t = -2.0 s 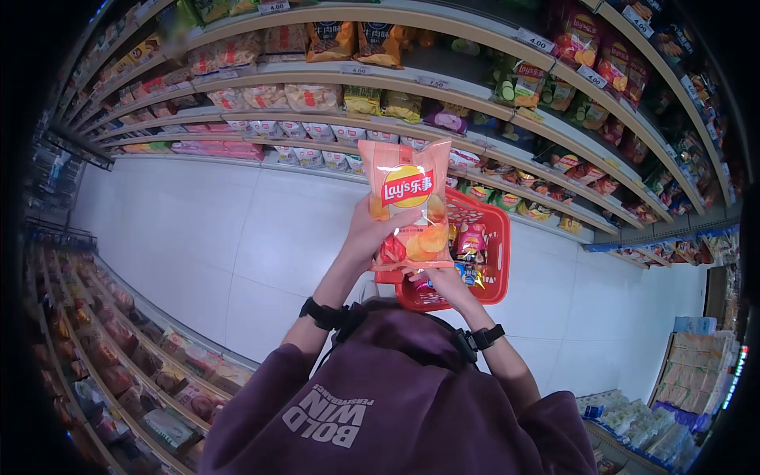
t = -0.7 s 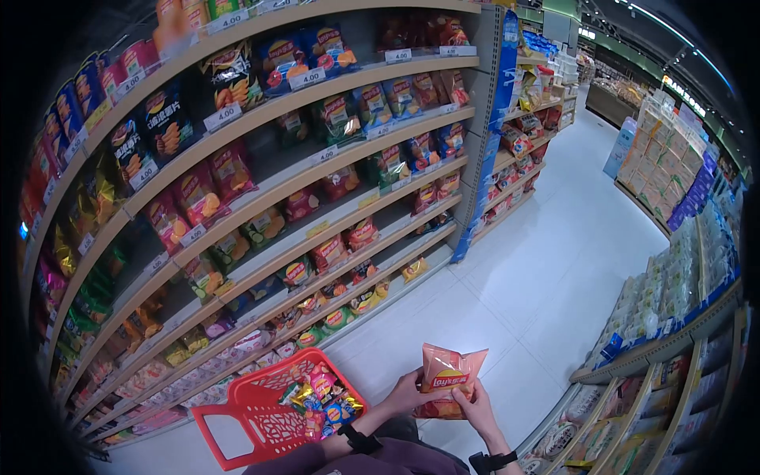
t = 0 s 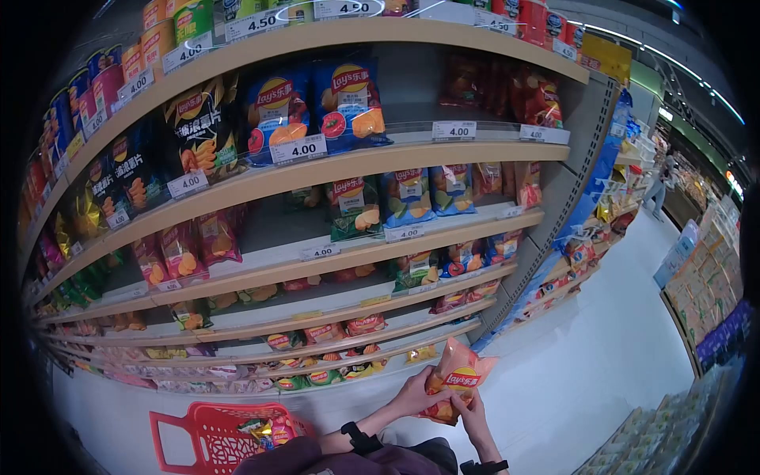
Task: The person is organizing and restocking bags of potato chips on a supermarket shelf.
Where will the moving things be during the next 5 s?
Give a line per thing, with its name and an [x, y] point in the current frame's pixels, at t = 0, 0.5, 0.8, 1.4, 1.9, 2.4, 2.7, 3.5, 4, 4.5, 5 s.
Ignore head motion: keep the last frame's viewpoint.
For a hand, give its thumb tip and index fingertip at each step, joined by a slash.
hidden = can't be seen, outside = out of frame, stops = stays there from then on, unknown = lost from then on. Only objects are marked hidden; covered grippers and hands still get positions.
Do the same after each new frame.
pink Lay's chip bag: [455, 381] [462, 325] [487, 292] [497, 287] [497, 284] [498, 281] [498, 286] [508, 240] [506, 259] [487, 279] [491, 279]
left hand: [450, 394]/[437, 373] [471, 326]/[456, 319] [492, 289]/[474, 280] [513, 101]/[510, 93] [473, 94]/[480, 71] [458, 89]/[470, 68] [480, 98]/[474, 84] [517, 257]/[500, 249] [517, 285]/[497, 272] [500, 309]/[477, 295] [500, 308]/[479, 292]
right hand: [452, 395]/[456, 389] [473, 336]/[470, 326] [490, 304]/[483, 299] [507, 293]/[496, 288] unknown

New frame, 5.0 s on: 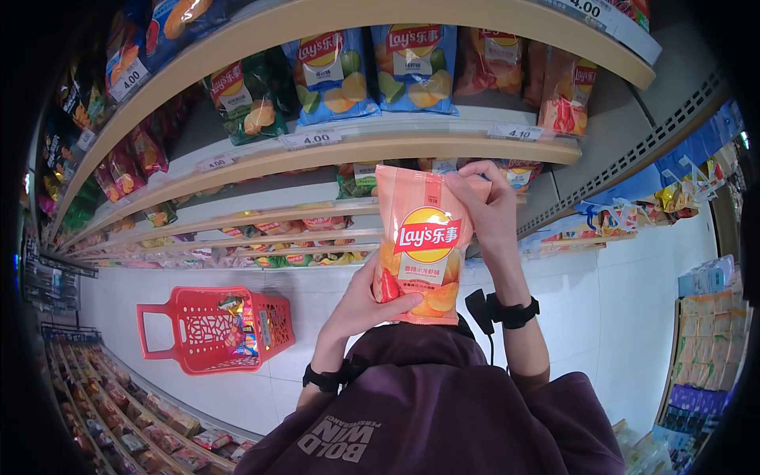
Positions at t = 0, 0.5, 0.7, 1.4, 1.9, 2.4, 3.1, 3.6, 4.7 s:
pink Lay's chip bag: [424, 245] [408, 237] [404, 234] [401, 234] [395, 233] [377, 254] [383, 256] [390, 252] [390, 256]
left hand: [420, 299]/[407, 254] [379, 261]/[384, 243] [366, 251]/[380, 241] [377, 264]/[361, 231] [398, 283]/[377, 247] [361, 260]/[356, 238] [362, 251]/[362, 236] [377, 268]/[372, 247] [342, 255]/[368, 252]
right hand: [452, 177]/[458, 177] [437, 199]/[445, 182] [434, 201]/[447, 178] [407, 249]/[399, 230] [399, 256]/[415, 221] [381, 287]/[397, 233] [392, 266]/[406, 227] [418, 234]/[418, 220] [424, 240]/[421, 227]

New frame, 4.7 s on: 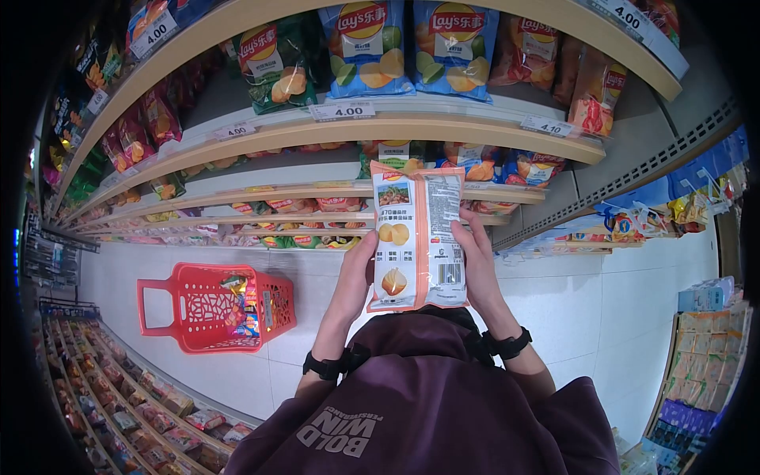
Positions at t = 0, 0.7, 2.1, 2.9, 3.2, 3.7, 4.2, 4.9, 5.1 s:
pink Lay's chip bag: [418, 237] [420, 238] [413, 231] [434, 217] [438, 227] [430, 238] [422, 247] [438, 251] [434, 253]
left hand: [368, 233]/[394, 233] [375, 235]/[396, 233] [413, 274]/[401, 237] [419, 269]/[420, 241] [413, 260]/[392, 221] [421, 284]/[405, 247] [412, 291]/[397, 255] [423, 300]/[416, 250] [418, 295]/[412, 249]
right hand: [454, 224]/[450, 210] [456, 225]/[452, 212] [448, 234]/[446, 216] [428, 250]/[446, 209] [453, 233]/[453, 208] [467, 207]/[483, 163] [458, 207]/[465, 201] [469, 183]/[476, 196] [464, 182]/[469, 189]

